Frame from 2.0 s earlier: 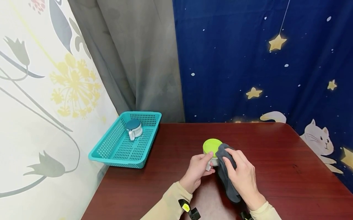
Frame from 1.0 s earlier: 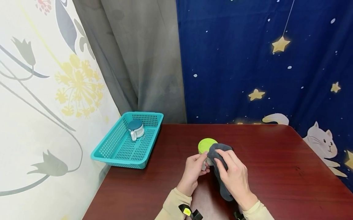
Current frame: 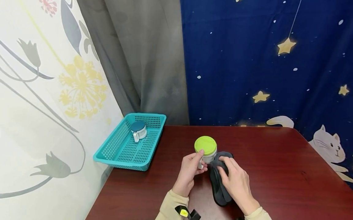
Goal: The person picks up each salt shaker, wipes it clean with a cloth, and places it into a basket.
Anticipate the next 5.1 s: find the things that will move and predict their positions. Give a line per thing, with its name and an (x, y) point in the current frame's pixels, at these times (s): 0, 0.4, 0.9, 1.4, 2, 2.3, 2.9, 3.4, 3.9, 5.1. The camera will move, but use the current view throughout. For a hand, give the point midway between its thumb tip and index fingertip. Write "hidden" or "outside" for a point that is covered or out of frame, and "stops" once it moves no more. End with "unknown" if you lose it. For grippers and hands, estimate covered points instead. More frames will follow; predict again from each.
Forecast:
dark gray cloth: (220, 178) (218, 178) (225, 169) (220, 177) (218, 178) (222, 173) (224, 165) (220, 178) (221, 175) (221, 177)
right hand: (216, 164) (215, 162) (223, 153) (221, 161) (219, 163) (221, 160) (222, 156) (220, 162) stops

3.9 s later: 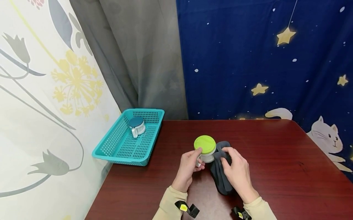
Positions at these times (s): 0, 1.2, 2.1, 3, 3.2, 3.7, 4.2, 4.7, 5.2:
dark gray cloth: (220, 169) (219, 171) (222, 164) (220, 172) (220, 172) (224, 159) (225, 156) (220, 170) (221, 164)
right hand: (219, 155) (219, 157) (222, 153) (219, 158) (219, 158) (225, 151) (226, 151) (220, 155) (220, 153)

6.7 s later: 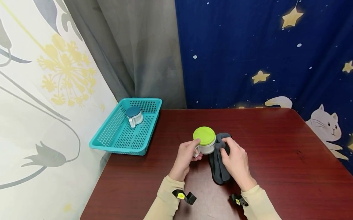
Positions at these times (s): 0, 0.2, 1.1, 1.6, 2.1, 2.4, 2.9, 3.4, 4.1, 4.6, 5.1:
salt shaker with lime green lid: (205, 140) (205, 141) (210, 145) (211, 144) (209, 144) (209, 146) (213, 154) (211, 153) (212, 158) (217, 165) (215, 165)
dark gray cloth: (218, 159) (219, 159) (230, 149) (228, 159) (225, 164) (229, 160) (232, 153) (231, 166) (233, 166) (233, 158) (233, 166)
left hand: (195, 147) (195, 147) (198, 150) (197, 149) (193, 149) (194, 150) (196, 155) (193, 154) (195, 156) (202, 160) (204, 156)
right hand: (219, 145) (219, 145) (225, 133) (223, 137) (221, 143) (223, 141) (226, 138) (218, 145) (220, 147) (220, 145) (216, 149)

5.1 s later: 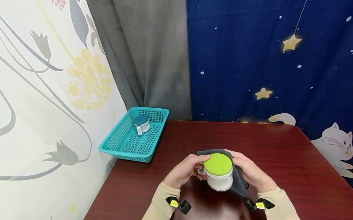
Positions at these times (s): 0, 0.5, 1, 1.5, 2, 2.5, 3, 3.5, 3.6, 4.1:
salt shaker with lime green lid: (218, 172) (213, 164) (206, 148) (207, 153) (203, 154) (205, 157) (204, 153) (206, 152) (208, 152) (195, 144)
dark gray cloth: (236, 173) (231, 182) (222, 170) (220, 163) (215, 164) (217, 164) (215, 166) (218, 161) (220, 160) (233, 156)
left hand: (208, 162) (202, 157) (194, 153) (200, 158) (194, 160) (196, 163) (197, 162) (196, 161) (195, 161) (183, 152)
right hand: (220, 156) (220, 159) (219, 150) (209, 141) (197, 153) (197, 151) (200, 141) (213, 133) (216, 132) (231, 129)

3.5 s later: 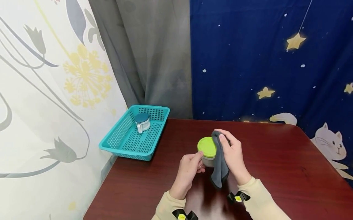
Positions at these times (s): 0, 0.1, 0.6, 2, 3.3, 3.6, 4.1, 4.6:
salt shaker with lime green lid: (208, 152) (209, 151) (197, 143) (151, 112) (156, 124) stops
dark gray cloth: (220, 161) (222, 160) (235, 156) (262, 170) (263, 176) (266, 172) (277, 171) hidden
left hand: (197, 161) (197, 160) (184, 152) (140, 113) (149, 125) (146, 125) (141, 120) unknown
right hand: (215, 133) (218, 132) (233, 129) (257, 143) (259, 149) (262, 144) (267, 144) unknown

